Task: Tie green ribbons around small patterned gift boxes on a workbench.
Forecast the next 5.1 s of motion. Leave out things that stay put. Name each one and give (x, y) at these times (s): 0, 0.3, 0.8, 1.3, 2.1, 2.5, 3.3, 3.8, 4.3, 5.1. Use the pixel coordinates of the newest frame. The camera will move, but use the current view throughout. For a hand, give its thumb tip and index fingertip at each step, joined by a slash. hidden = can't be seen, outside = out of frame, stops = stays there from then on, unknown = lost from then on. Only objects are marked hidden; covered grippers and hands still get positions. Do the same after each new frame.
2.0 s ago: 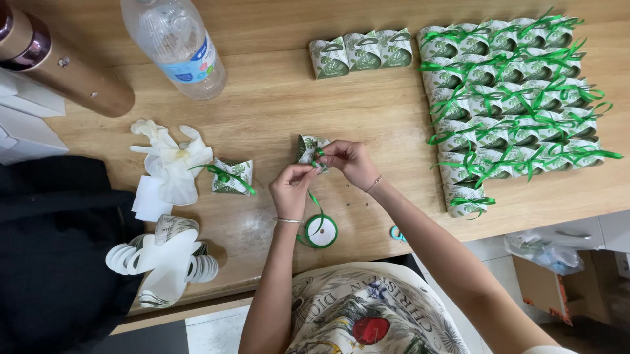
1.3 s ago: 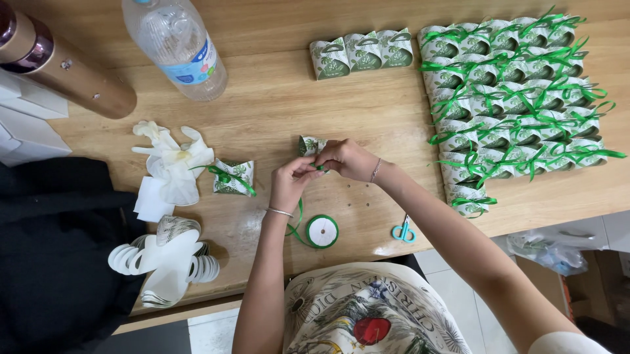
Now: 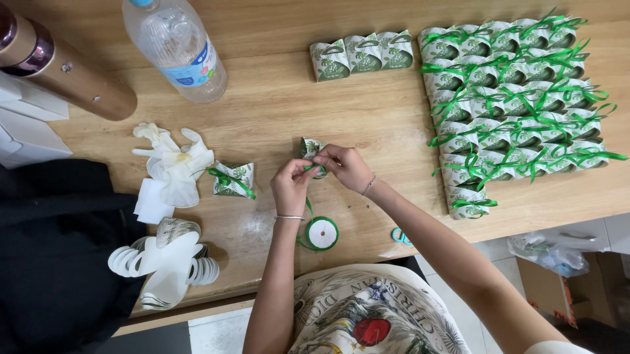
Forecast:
green satin ribbon: (311, 166) (310, 166) (317, 166) (319, 173) (319, 174) (321, 178) (321, 174) stops
left hand: (318, 168)/(309, 165) (314, 165)/(305, 165) (318, 172)/(312, 169) (309, 174)/(308, 167) (315, 173)/(313, 170) (314, 173)/(314, 168) (317, 180)/(320, 173) (313, 176)/(314, 172) (314, 171)/(312, 161) (316, 165)/(319, 156)
right hand: (318, 160)/(317, 160) (315, 158)/(315, 158) (314, 157)/(314, 157) (319, 169)/(318, 165) (318, 163)/(316, 161) (321, 163)/(316, 159) (327, 172)/(323, 168) (330, 177)/(329, 174) (324, 178)/(322, 173) (327, 176)/(327, 171)

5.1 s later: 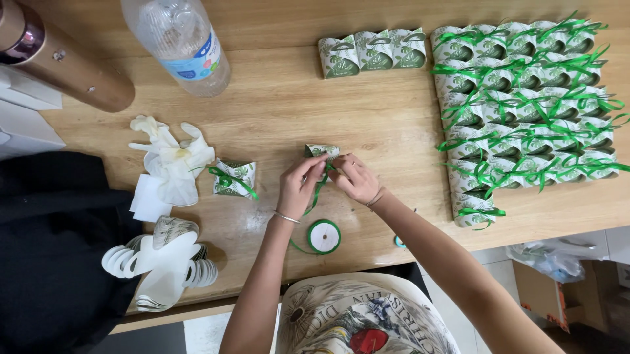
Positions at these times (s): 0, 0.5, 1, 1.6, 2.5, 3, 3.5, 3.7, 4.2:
green and white patterned gift box: (321, 155) (321, 154) (322, 161) (320, 156) (314, 153) (308, 156) (313, 150) (326, 145) (335, 139)
green satin ribbon: (327, 170) (328, 172) (328, 175) (320, 169) (308, 161) (306, 158) (310, 155) (320, 150) (329, 138)
left hand: (322, 165)/(326, 155) (322, 168)/(323, 165) (319, 188)/(316, 185) (310, 180)/(306, 177) (300, 152)/(295, 144) (287, 149)/(287, 140) (300, 140)/(301, 131) (319, 134)/(317, 124) (333, 141)/(328, 120)
right hand: (333, 176)/(334, 172) (335, 177)/(334, 171) (337, 165)/(335, 162) (342, 150)/(342, 149) (333, 159)/(330, 153) (326, 156)/(327, 151) (336, 147)/(339, 143) (339, 146)/(343, 143) (348, 138)/(351, 138)

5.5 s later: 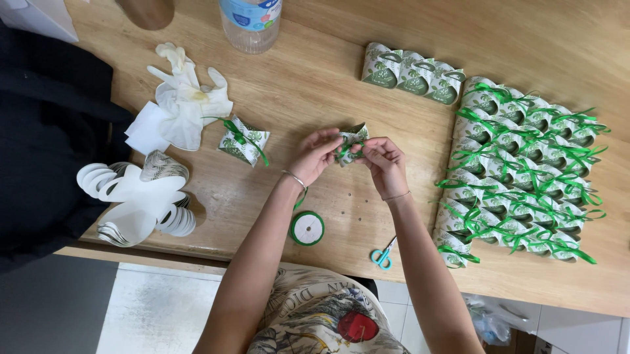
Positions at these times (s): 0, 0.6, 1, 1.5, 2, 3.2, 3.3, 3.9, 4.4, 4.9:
left hand: (336, 142)/(337, 131) (331, 135)/(335, 129) (330, 136)/(326, 125) (333, 135)/(331, 130) (356, 160)/(335, 136) (359, 151)/(345, 148) (359, 151)/(346, 148) (361, 150)/(351, 147) (346, 133)/(342, 144) (345, 133)/(344, 136)
right hand: (369, 147)/(367, 143) (374, 146)/(372, 138) (375, 142)/(383, 139) (386, 151)/(392, 139) (378, 152)/(381, 142) (363, 146)/(376, 147) (361, 156)/(374, 155) (358, 137)/(364, 135) (361, 131)/(362, 133) (359, 129)/(361, 134)

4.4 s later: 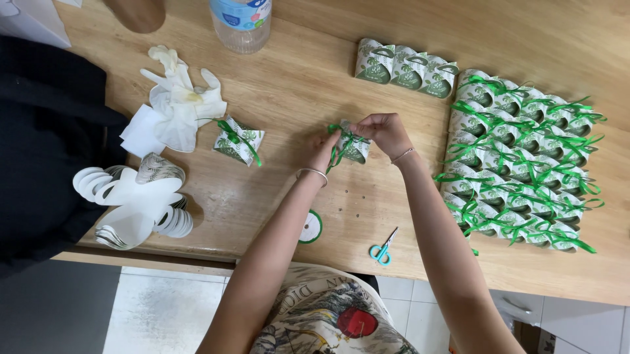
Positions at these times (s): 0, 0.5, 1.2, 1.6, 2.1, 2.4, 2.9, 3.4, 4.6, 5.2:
green satin ribbon: (343, 141) (342, 140) (345, 146) (345, 146) (339, 145) (342, 143) (343, 149) (343, 151) stops
small teal-handled scissors: (383, 249) (383, 249) (383, 249) (383, 249) (383, 249) (383, 249) (383, 249) (383, 249) (381, 244) (381, 230)
left hand: (339, 131)/(335, 143) (338, 132)/(337, 134) (338, 139)/(341, 148) (340, 138)/(341, 145) (333, 129)/(343, 133) (337, 137)/(344, 139) (339, 145)/(341, 139) (338, 174)/(334, 173) (341, 187)/(342, 183) (327, 191)/(328, 187)
right hand: (353, 129)/(355, 130) (352, 127)/(354, 132) (360, 125)/(359, 131) (360, 131)/(354, 130) (356, 136)/(351, 136) (353, 135)/(348, 133) (359, 128)/(355, 121) (337, 173)/(338, 174) (368, 244)/(381, 258) (391, 229)/(384, 228)

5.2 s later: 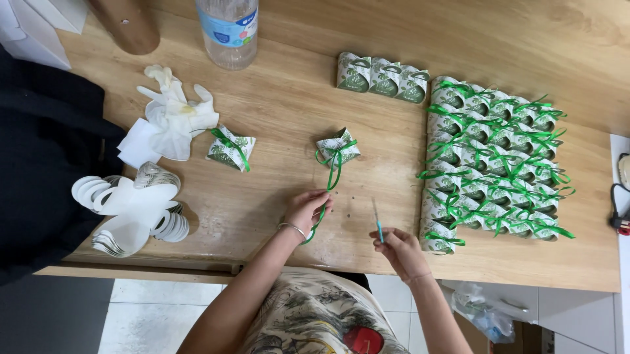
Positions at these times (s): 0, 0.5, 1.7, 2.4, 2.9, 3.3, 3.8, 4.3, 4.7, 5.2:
green satin ribbon: (336, 159) (335, 161) (339, 164) (344, 161) (347, 160) (338, 147) (332, 138) (325, 136) stops
small teal-handled scissors: (379, 226) (332, 233) (355, 169) (371, 182) (374, 216) (372, 209) stops
left hand: (326, 196)/(327, 193) (327, 196)/(330, 201) (332, 195)/(333, 196) (335, 213)/(330, 209) (341, 163)/(334, 165) (332, 138)/(327, 130) (328, 145)/(317, 121) (328, 146)/(314, 120) (328, 145)/(316, 120) (329, 146)/(319, 121)
right hand: (388, 230)/(382, 230) (343, 238)/(343, 238) (357, 179)/(373, 167) (380, 190)/(387, 177) (382, 214)/(382, 206) (357, 144)/(356, 138) (354, 144)/(349, 132) (339, 135)/(332, 119) stops

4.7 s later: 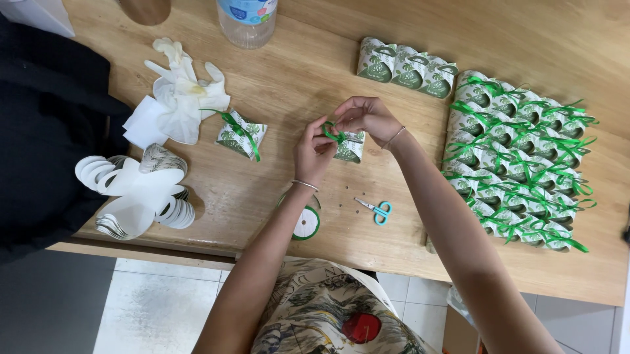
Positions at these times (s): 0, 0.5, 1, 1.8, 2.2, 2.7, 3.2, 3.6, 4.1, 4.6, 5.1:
green satin ribbon: (335, 135) (336, 135) (336, 136) (338, 137) (342, 141) (345, 142) (344, 142) (346, 145) (345, 148) (350, 150) (350, 149)
left hand: (337, 143)/(326, 116) (337, 145)/(329, 117) (338, 146)/(329, 118) (339, 147)/(330, 119) (335, 145)/(327, 120) (334, 131)/(326, 118) (338, 155)/(324, 132) (345, 165)/(324, 140) (331, 159)/(328, 150) (335, 163)/(329, 160) (348, 177)/(324, 145)
right hand: (344, 127)/(338, 112) (345, 130)/(341, 113) (344, 130)/(342, 112) (342, 131)/(341, 111) (363, 132)/(362, 110) (358, 139)/(369, 119) (366, 153)/(379, 127) (365, 149)/(375, 129) (334, 173)/(329, 174) (374, 150)/(374, 151) (381, 154)/(383, 151)

